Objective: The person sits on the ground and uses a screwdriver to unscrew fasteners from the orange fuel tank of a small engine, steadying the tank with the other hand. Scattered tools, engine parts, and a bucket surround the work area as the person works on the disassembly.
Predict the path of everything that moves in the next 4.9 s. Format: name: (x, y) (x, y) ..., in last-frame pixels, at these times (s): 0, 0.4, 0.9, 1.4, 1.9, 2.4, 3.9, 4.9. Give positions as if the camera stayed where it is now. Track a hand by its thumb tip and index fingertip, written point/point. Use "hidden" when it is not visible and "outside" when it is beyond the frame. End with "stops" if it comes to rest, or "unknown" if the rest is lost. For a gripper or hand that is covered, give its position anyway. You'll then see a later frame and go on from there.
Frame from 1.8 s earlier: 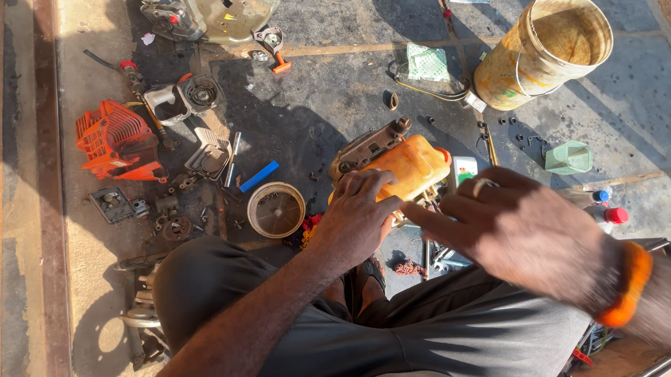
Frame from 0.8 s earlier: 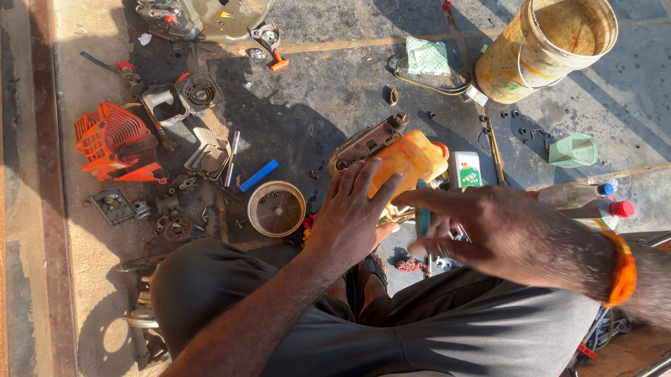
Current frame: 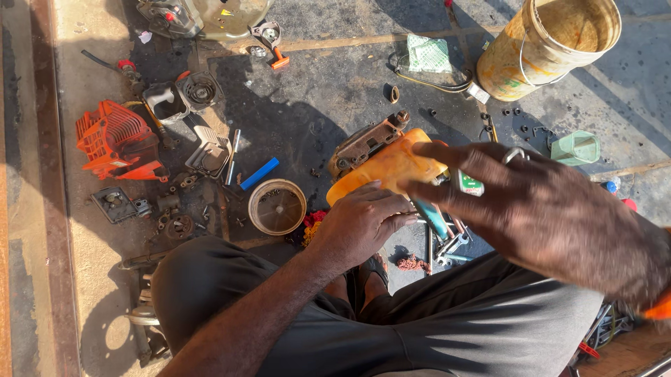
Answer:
teal T-handle screwdriver: (430, 214) (434, 209) (430, 206) (437, 207) (445, 224) hidden hidden (415, 197)
left hand: (413, 223)/(411, 209) (408, 222)/(412, 208) (406, 220)/(409, 206) (406, 218)/(409, 204) (408, 219)/(407, 205) (404, 220)/(404, 202) (396, 220)/(360, 138) (399, 216)/(361, 137)
right hand: (454, 216)/(417, 180) (428, 211)/(427, 168) (426, 226)/(414, 160) (426, 223)/(404, 154) (421, 248)/(384, 185) (459, 221)/(403, 201) (486, 215)/(427, 184) (418, 224)/(408, 184)

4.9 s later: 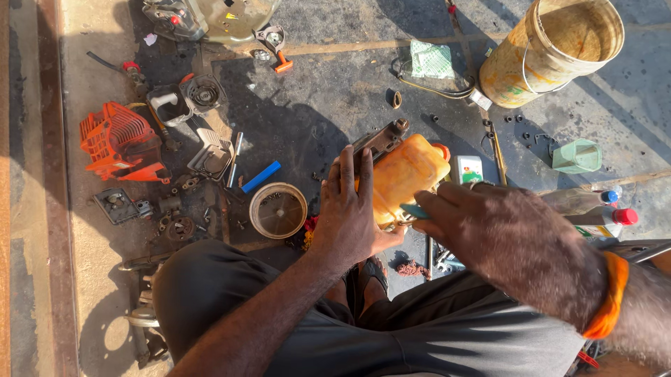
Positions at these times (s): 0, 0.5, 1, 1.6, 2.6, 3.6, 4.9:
teal T-handle screwdriver: (416, 213) (431, 224) (427, 227) (423, 230) (429, 234) (432, 237) (429, 218)
right hand: (419, 239)/(410, 199) (422, 255)/(401, 192) (430, 222)/(413, 188) (463, 242)/(413, 207) (433, 269)/(385, 195) (418, 224)/(412, 196) (427, 243)/(418, 189)

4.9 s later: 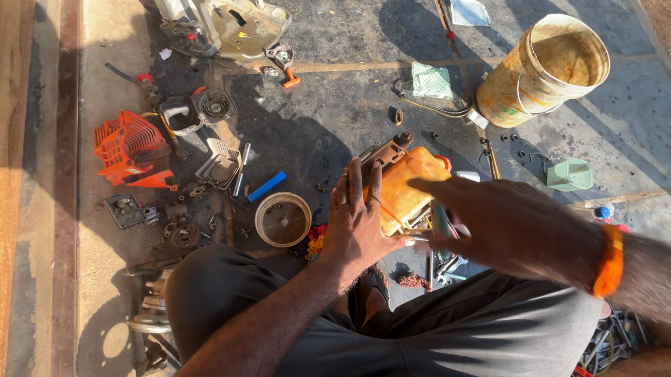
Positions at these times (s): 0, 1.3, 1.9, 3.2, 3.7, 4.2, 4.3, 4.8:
small engine with orange fuel tank: (401, 187) (400, 188) (402, 187) (401, 187) (404, 184) (410, 183) (410, 180) (413, 175)
teal T-handle screwdriver: (439, 223) (442, 237) (442, 239) (443, 240) (450, 241) (456, 226) (454, 227) (444, 230)
left hand: (411, 242)/(372, 163) (412, 241)/(374, 163) (411, 240)/(375, 164) (414, 241)/(374, 164) (414, 240)/(377, 160) (415, 239)/(382, 159) (414, 237)/(383, 158) (413, 235)/(389, 153)
right hand: (438, 246)/(427, 196) (436, 239)/(429, 191) (422, 217)/(412, 205) (444, 266)/(403, 209) (442, 265)/(408, 202) (447, 277)/(409, 192) (462, 259)/(419, 216) (438, 274)/(415, 187)

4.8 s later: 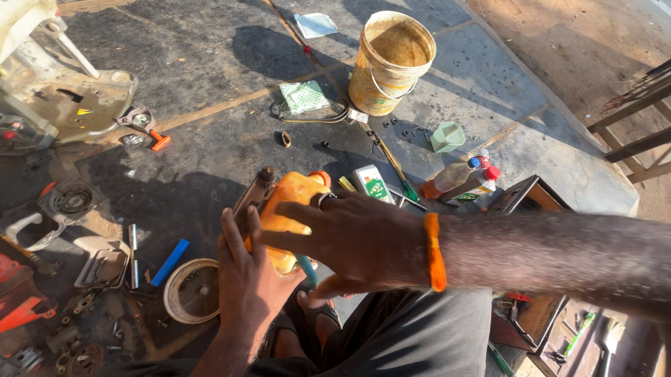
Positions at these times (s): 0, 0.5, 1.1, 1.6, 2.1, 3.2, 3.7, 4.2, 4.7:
teal T-handle screwdriver: (305, 265) (306, 242) (299, 253) (316, 258) (316, 256) (300, 241) (298, 252) (295, 263) (282, 254)
right hand: (313, 309)/(265, 236) (298, 257)/(285, 221) (305, 283)/(277, 225) (294, 250)/(283, 220) (310, 254)/(302, 226) (300, 258)/(287, 225) (335, 271)/(282, 256) (302, 274)/(291, 243) (264, 279)/(257, 273)

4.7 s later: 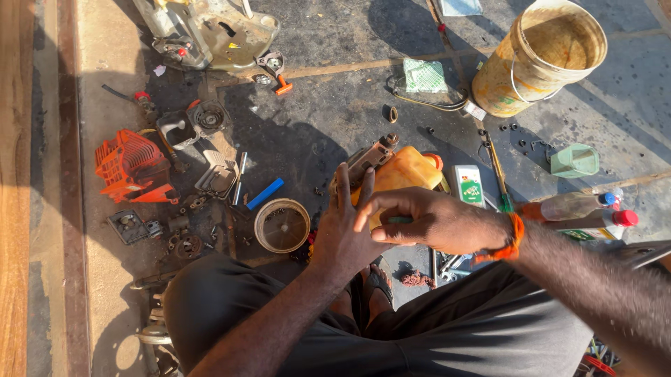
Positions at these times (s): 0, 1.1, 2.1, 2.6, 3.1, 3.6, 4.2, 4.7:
teal T-handle screwdriver: (396, 220) hidden (414, 234) (494, 194) (499, 210) (501, 178) (488, 179) (471, 191)
left hand: (397, 232)/(370, 170) (403, 244)/(364, 166) (407, 240)/(368, 164) (380, 239)/(372, 165) (388, 242)/(364, 164) (399, 218)/(390, 164) (407, 228)/(397, 172) (407, 229)/(396, 174)
right hand: (375, 236)/(365, 229) (429, 225)/(407, 218) (386, 242)/(393, 189) (473, 177)/(479, 170) (489, 190)/(476, 189) (491, 155)/(471, 145) (480, 157)/(462, 146) (444, 176)/(452, 157)

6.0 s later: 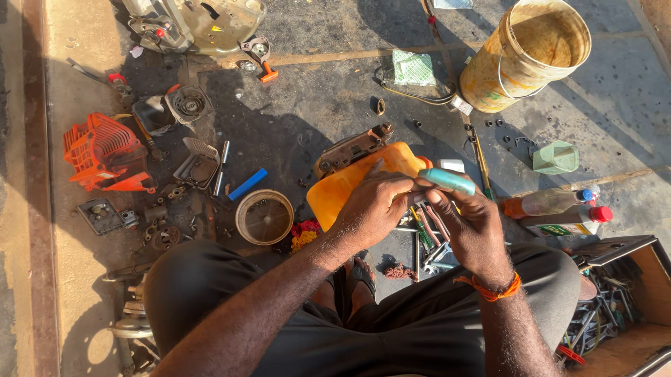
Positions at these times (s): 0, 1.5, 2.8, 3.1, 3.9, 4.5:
small engine with orange fuel tank: (363, 181) (365, 178) (371, 170) (369, 172) (367, 170) (362, 176)
teal T-handle screwdriver: (445, 181) (429, 187) (453, 163) hidden hidden hidden
left hand: (409, 196)/(415, 187) (409, 205)/(407, 186) (386, 197)/(368, 130) (387, 200)/(371, 133) (390, 201)/(375, 133) (413, 203)/(410, 190)
right hand: (431, 200)/(423, 181) (409, 192)/(410, 179) (436, 158)/(428, 153) (418, 186)/(408, 169) (419, 174)/(408, 155) (410, 207)/(415, 145)

